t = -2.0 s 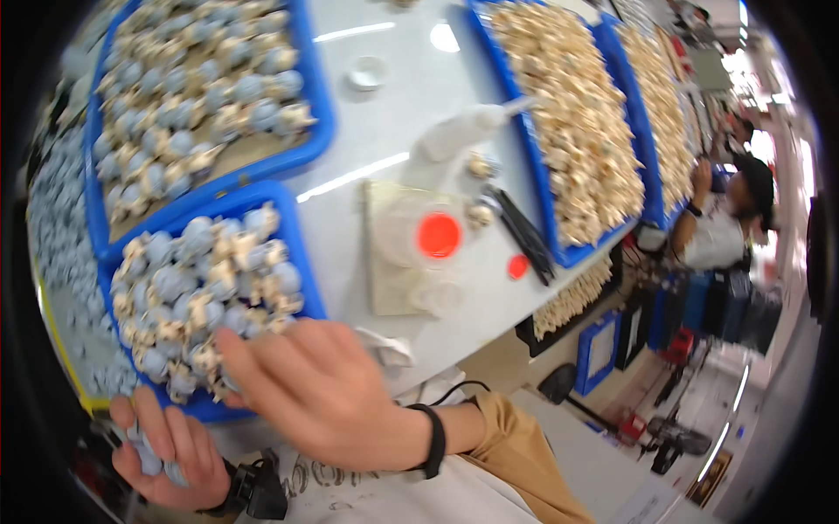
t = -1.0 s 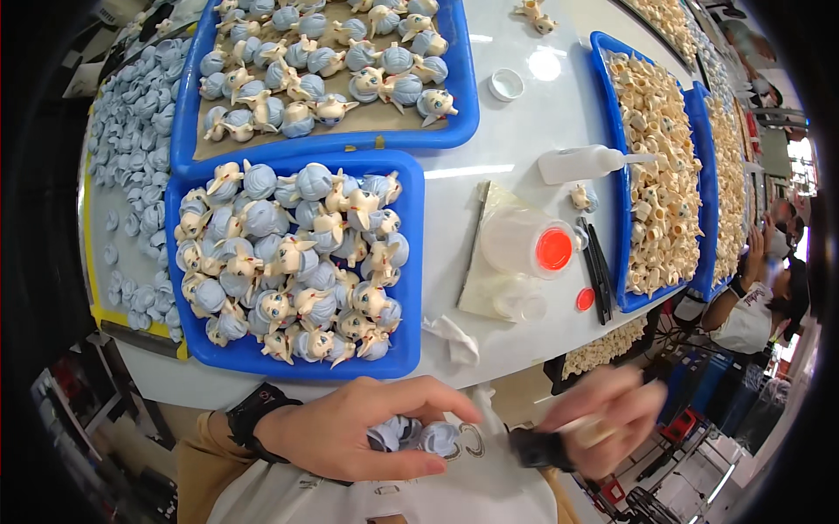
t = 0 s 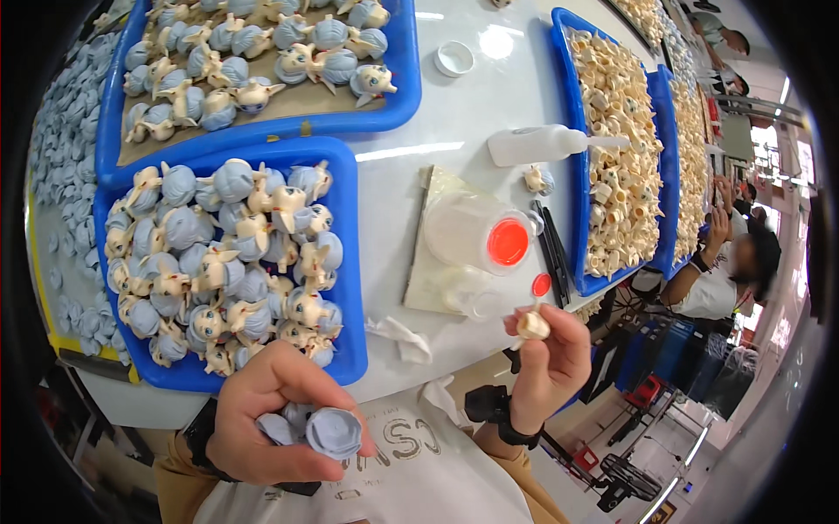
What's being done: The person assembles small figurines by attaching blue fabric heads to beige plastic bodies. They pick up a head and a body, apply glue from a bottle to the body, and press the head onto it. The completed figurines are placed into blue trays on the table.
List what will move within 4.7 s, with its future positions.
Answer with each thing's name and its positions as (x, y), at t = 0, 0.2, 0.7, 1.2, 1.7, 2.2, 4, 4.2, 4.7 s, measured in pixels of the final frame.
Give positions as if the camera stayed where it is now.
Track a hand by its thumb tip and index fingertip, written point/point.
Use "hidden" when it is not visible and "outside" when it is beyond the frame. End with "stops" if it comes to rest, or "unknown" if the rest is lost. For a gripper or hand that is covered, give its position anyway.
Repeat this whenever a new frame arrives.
bunch of blue hair pieces: (283, 424) (284, 418) (280, 420) (286, 422) (306, 419) (302, 427) (219, 441) (259, 444) (296, 420)
beige figurine face: (532, 326) (508, 317) (491, 308) (508, 313) (494, 420) (371, 432) hidden hidden (640, 253)
blue hair piece: (333, 432) (334, 427) (339, 431) (347, 432) (370, 429) (344, 462) hidden hidden hidden
left hand: (334, 473)/(326, 391) (334, 471)/(329, 388) (338, 476)/(342, 395) (342, 473)/(356, 399) (373, 468)/(365, 397) (361, 458)/(343, 406) (187, 461)/(205, 382) (262, 471)/(267, 407) (353, 440)/(368, 376)
right hand: (526, 344)/(544, 311) (490, 332)/(520, 302) (478, 327)/(502, 289) (492, 326)/(522, 306) (468, 431)/(496, 403) (384, 472)/(383, 439) (353, 374)/(336, 316) (640, 264)/(651, 249) (635, 254)/(646, 249)

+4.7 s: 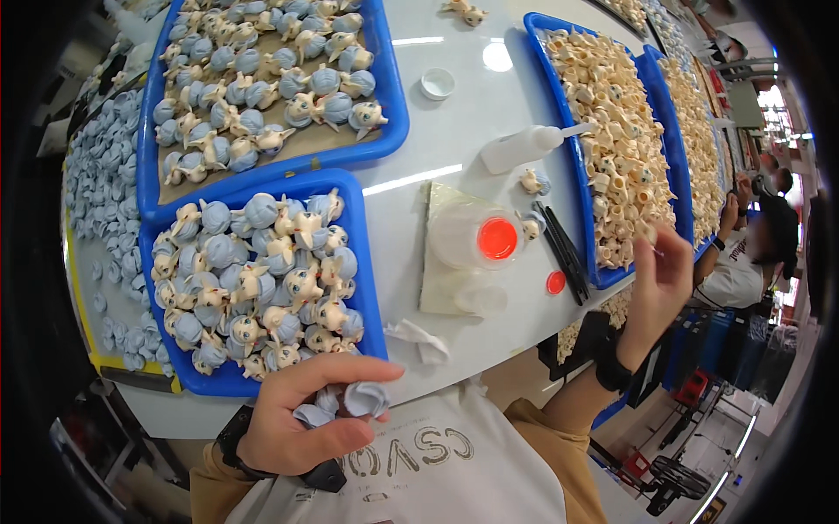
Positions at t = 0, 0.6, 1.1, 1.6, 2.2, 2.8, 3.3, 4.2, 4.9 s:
bunch of blue hair pieces: (319, 409) (304, 408) (299, 404) (288, 398) (293, 406) (327, 407) (327, 410) (209, 429) (299, 408)
beige figurine face: (648, 236) (543, 336) (514, 314) (501, 310) (505, 307) (485, 386) (404, 401) hidden hidden
blue hair piece: (366, 398) (347, 408) (357, 399) (331, 402) (347, 411) (391, 405) (382, 417) hidden hidden
left hand: (370, 427)/(384, 370) (350, 443)/(333, 375) (333, 420)/(346, 370) (311, 417)/(335, 365) (341, 444)/(342, 376) (381, 438)/(384, 379) (388, 444)/(388, 390) (134, 358)/(206, 434) (268, 343)/(326, 343)
right hand: (642, 237)/(654, 231) (556, 348)/(547, 315) (502, 327)/(520, 298) (497, 326)/(513, 288) (502, 325)/(514, 295) (472, 410)/(493, 375) (404, 431)/(399, 402) (276, 352)/(254, 276) (643, 188)/(652, 167)

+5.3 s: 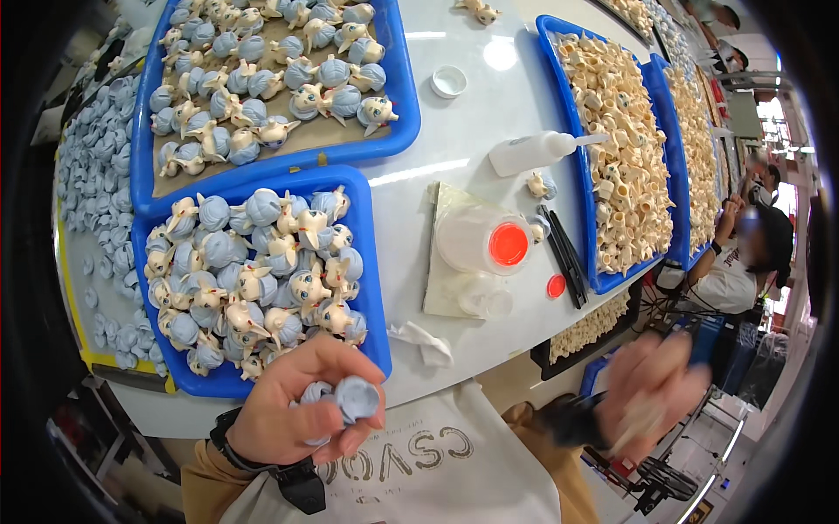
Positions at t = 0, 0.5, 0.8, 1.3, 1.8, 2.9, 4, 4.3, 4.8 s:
bunch of blue hair pieces: (316, 403) (309, 410) (308, 410) (306, 403) (306, 405) (345, 400) (247, 422) (207, 389) (275, 408)
beige figurine face: (638, 422) (531, 413) (539, 325) (517, 317) (508, 314) (475, 436) (412, 446) (253, 310) hidden
blue hair piece: (355, 398) (357, 421) (351, 423) (349, 415) (350, 418) (396, 414) (398, 452) hidden hidden
left hand: (331, 416)/(370, 372) (344, 454)/(367, 395) (343, 449)/(354, 394) (340, 450)/(353, 388) (341, 452)/(353, 389) (393, 443)/(387, 391) (242, 484)/(266, 454) (182, 380)/(194, 353) (281, 444)/(307, 413)
right hand: (636, 427)/(643, 407) (537, 440)/(517, 385) (535, 340)/(547, 309) (501, 330)/(528, 304) (496, 332)/(520, 297) (446, 458)/(487, 429) (369, 453)/(389, 394) (303, 343)/(308, 261) (634, 265)/(657, 229)

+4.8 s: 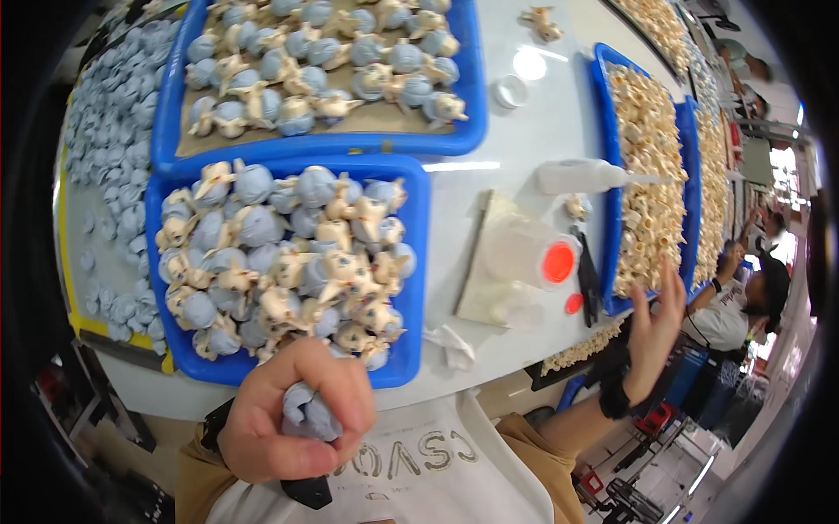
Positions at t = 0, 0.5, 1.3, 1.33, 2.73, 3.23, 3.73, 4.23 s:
bunch of blue hair pieces: (309, 413) (365, 440) (351, 426) (351, 426) (339, 413) (343, 412) (337, 413) (361, 402)
beige figurine face: hidden hidden (665, 263) (665, 261) (543, 325) (531, 321) (534, 322) (542, 326)
blue hair piece: hidden hidden (405, 435) (405, 435) (380, 421) (387, 426) (386, 432) (411, 416)
left hand: (318, 453)/(343, 417) (369, 475)/(412, 417) (397, 461)/(420, 412) (399, 461)/(419, 411) (373, 437)/(399, 384) (376, 458)/(392, 390) (378, 466)/(393, 400) (407, 444)/(411, 382)
right hand: (642, 289)/(668, 258) (640, 272)/(655, 257) (667, 270)/(675, 268) (668, 270)/(676, 268) (528, 341)/(556, 317) (521, 334)/(546, 308) (523, 335)/(548, 309) (524, 340)/(560, 323)

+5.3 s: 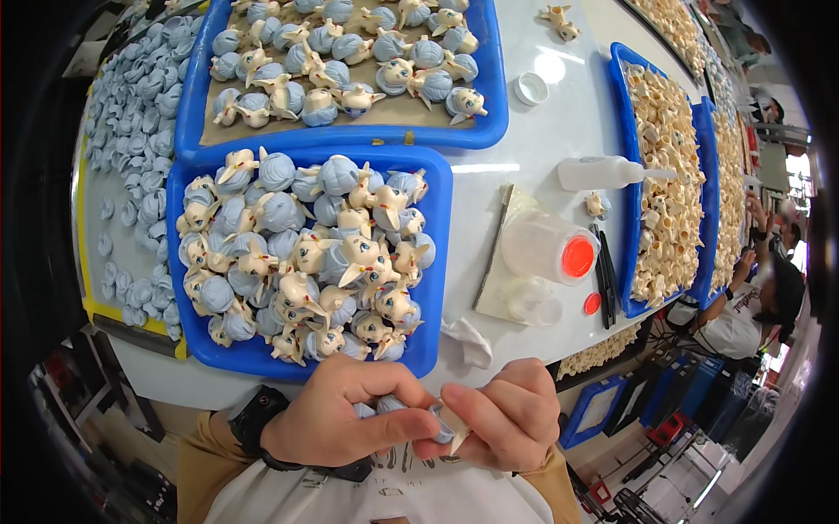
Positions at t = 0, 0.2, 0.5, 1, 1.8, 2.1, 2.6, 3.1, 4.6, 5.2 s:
bunch of blue hair pieces: (374, 409) (335, 413) (226, 396) (322, 441) (365, 425) (399, 412) (365, 389) (365, 386) (375, 403) (374, 397)
beige figurine face: (455, 424) (423, 428) hidden hidden hidden hidden hidden hidden hidden hidden
beige figurine face: hidden hidden hidden hidden (430, 423) (586, 394) (561, 321) (554, 317) (467, 428) (465, 412)
blue hair piece: (435, 424) (404, 429) hidden hidden hidden hidden hidden hidden hidden hidden
blue hair piece: hidden hidden hidden hidden hidden (407, 413) (409, 374) (402, 383) (437, 419) (445, 406)
left hand: (436, 431)/(427, 425) (370, 437)/(360, 420) (189, 418)/(218, 343) (324, 467)/(348, 397) (399, 444)/(429, 427) (383, 401)/(425, 372) (390, 391)/(422, 339) (391, 406)/(402, 352) (432, 447)/(440, 391) (424, 414)/(429, 382)
right hand: (440, 428)/(453, 393) (407, 428)/(429, 379) (345, 293)/(366, 218) (652, 322)/(675, 310) (431, 442)/(449, 425) (556, 405)/(599, 378) (550, 336)/(580, 315) (548, 342)/(566, 310) (457, 440)/(490, 416) (444, 437)/(480, 375)

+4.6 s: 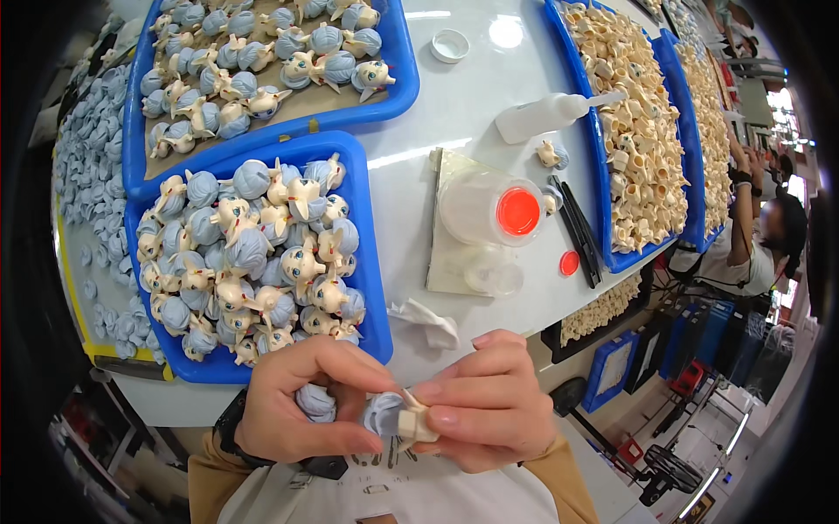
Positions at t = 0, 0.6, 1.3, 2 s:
bunch of blue hair pieces: (316, 402) (316, 397) (353, 401) (311, 405)
beige figurine face: (416, 422) (410, 405) (447, 405) (378, 399)
blue hair piece: (384, 414) (388, 400) (432, 408) (363, 406)
left hand: (384, 444)/(381, 385) (368, 410)/(374, 376) (414, 419)/(411, 405) (361, 417)/(386, 392)
right hand: (414, 434)/(432, 409) (393, 433)/(413, 364) (411, 422)/(437, 376) (386, 451)/(410, 362)

